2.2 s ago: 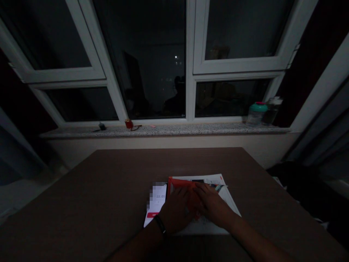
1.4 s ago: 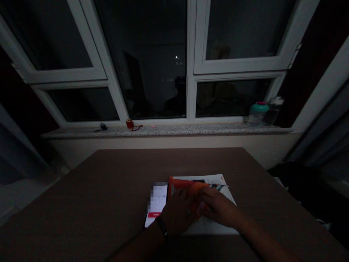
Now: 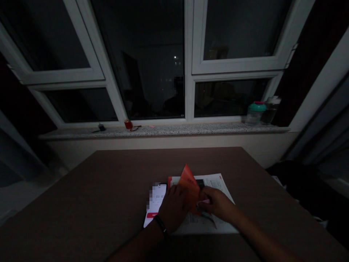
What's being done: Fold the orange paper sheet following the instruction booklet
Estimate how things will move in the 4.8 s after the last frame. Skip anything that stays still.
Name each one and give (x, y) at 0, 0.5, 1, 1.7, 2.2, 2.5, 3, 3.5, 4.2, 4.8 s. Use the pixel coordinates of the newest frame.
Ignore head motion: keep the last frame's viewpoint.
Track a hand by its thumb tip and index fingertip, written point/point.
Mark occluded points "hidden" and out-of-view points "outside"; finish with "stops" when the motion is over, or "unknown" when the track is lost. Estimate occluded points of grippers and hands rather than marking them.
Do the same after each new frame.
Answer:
small pink tool: (204, 202) (204, 201) (205, 199) (205, 206) (203, 193) (203, 195) (200, 192) (202, 192) stops
left hand: (189, 204)/(189, 191) (193, 210)/(191, 191) (190, 203)/(190, 194) (192, 206)/(194, 198) (192, 206)/(196, 197) (192, 207)/(195, 198) (194, 209)/(197, 195) (194, 211)/(197, 195) (195, 211)/(195, 195) (191, 205)/(199, 199)
right hand: (201, 204)/(203, 202) (204, 205)/(200, 201) (206, 201)/(202, 200) (201, 209)/(202, 208) (200, 195)/(200, 194) (200, 194)/(199, 193) (200, 194)/(198, 193) (199, 194)/(204, 195) (202, 197)/(205, 195) (204, 196)/(204, 195)

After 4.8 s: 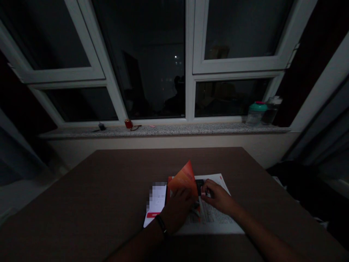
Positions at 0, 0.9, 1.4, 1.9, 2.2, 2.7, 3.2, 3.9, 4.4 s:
small pink tool: (203, 194) (201, 196) (201, 199) (202, 203) (202, 206) (201, 200) (203, 211) (204, 208) (202, 202)
left hand: (191, 205)/(199, 199) (193, 209)/(198, 199) (196, 213)/(198, 200) (196, 215)/(198, 199) (199, 220)/(198, 200) (194, 213)/(196, 196) stops
right hand: (205, 196)/(205, 195) (199, 197)/(201, 195) (200, 202)/(204, 200) (202, 208)/(204, 204) (202, 211)/(205, 207) (199, 204)/(202, 202) (202, 220)/(207, 214) (201, 215)/(204, 210) (199, 205)/(204, 203)

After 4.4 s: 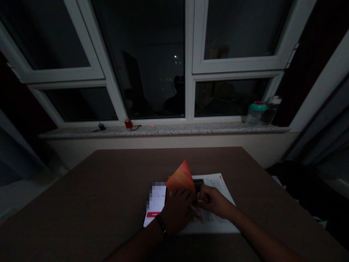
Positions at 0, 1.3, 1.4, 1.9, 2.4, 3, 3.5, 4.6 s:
orange paper sheet: (183, 183) (186, 186) (187, 187) (187, 188) (189, 195) (190, 199) (190, 203) (192, 207)
small pink tool: (201, 201) (201, 192) (200, 194) (200, 192) (200, 197) (202, 200) (204, 195) (201, 190)
left hand: (195, 212)/(197, 201) (197, 216)/(197, 200) (195, 215)/(197, 202) (196, 214)/(198, 198) (196, 215)/(198, 205) (196, 216)/(197, 203) (196, 217)/(198, 203) (197, 221)/(198, 204)
right hand: (199, 205)/(203, 202) (199, 194)/(203, 194) (198, 197)/(203, 196) (200, 195)/(203, 195) (200, 199)/(204, 199) (203, 203)/(200, 202) (207, 197)/(204, 196) (201, 192)/(203, 191)

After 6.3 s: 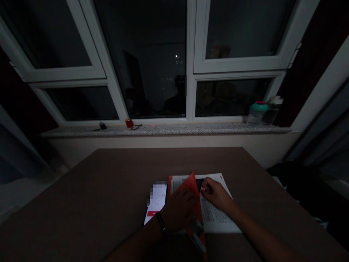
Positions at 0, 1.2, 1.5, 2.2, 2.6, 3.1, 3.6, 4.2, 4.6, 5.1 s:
orange paper sheet: (193, 208) (191, 212) (191, 212) (192, 212) (192, 212) (192, 213) (192, 214) (190, 219) (190, 222) (190, 222)
small pink tool: (203, 189) (201, 188) (200, 192) (200, 192) (200, 187) (200, 188) (200, 196) (200, 191) (200, 189) (200, 193)
left hand: (198, 219)/(201, 202) (195, 213)/(199, 205) (195, 215)/(198, 202) (196, 218)/(199, 205) (196, 217)/(198, 205) (196, 217)/(199, 204) (195, 217)/(199, 205) (197, 218)/(200, 208) (198, 219)/(199, 212) (197, 220)/(200, 204)
right hand: (203, 190)/(205, 190) (201, 191)/(204, 191) (200, 196)/(203, 194) (202, 196)/(203, 194) (200, 191)/(203, 189) (202, 194)/(203, 193) (201, 200)/(203, 198) (200, 194)/(203, 194) (201, 193)/(203, 192) (203, 198)/(204, 195)

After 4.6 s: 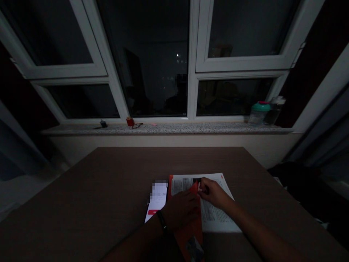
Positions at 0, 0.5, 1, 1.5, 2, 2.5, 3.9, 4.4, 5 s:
orange paper sheet: (191, 221) (191, 220) (191, 221) (187, 226) (187, 227) (186, 229) (186, 208) (186, 206) (192, 194)
left hand: (199, 218)/(199, 211) (197, 219)/(200, 203) (197, 217)/(200, 203) (199, 218)/(199, 207) (199, 219)/(200, 206) (197, 221)/(201, 209) (186, 197)/(186, 187) (187, 198)/(186, 188) (192, 204)/(193, 190)
right hand: (201, 192)/(204, 191) (203, 197)/(205, 194) (202, 187)/(205, 188) (202, 195)/(205, 194) (202, 188)/(205, 189) (202, 194)/(206, 194) (206, 189)/(203, 187) stops

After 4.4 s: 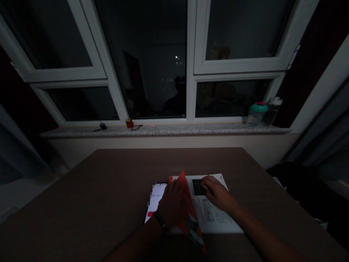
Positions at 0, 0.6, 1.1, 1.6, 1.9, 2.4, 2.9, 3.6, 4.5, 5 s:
orange paper sheet: (186, 207) (191, 196) (198, 198) (194, 193) (194, 191) (195, 191) (195, 190) (195, 191) (196, 195) (197, 195)
left hand: (187, 199)/(186, 189) (191, 206)/(193, 192) (197, 222)/(201, 197) (198, 216)/(202, 197) (196, 211)/(197, 191) (197, 215)/(198, 190) (197, 214)/(195, 192) (190, 203)/(195, 191) (193, 203)/(200, 192) (193, 204)/(198, 190)
right hand: (209, 191)/(202, 189) (207, 190)/(201, 189) (209, 189)/(200, 188) (200, 201)/(196, 194) (201, 214)/(196, 205) (200, 213)/(195, 215) (198, 213)/(191, 214) (198, 217)/(192, 216) (198, 224)/(196, 225) (198, 225)/(196, 222)

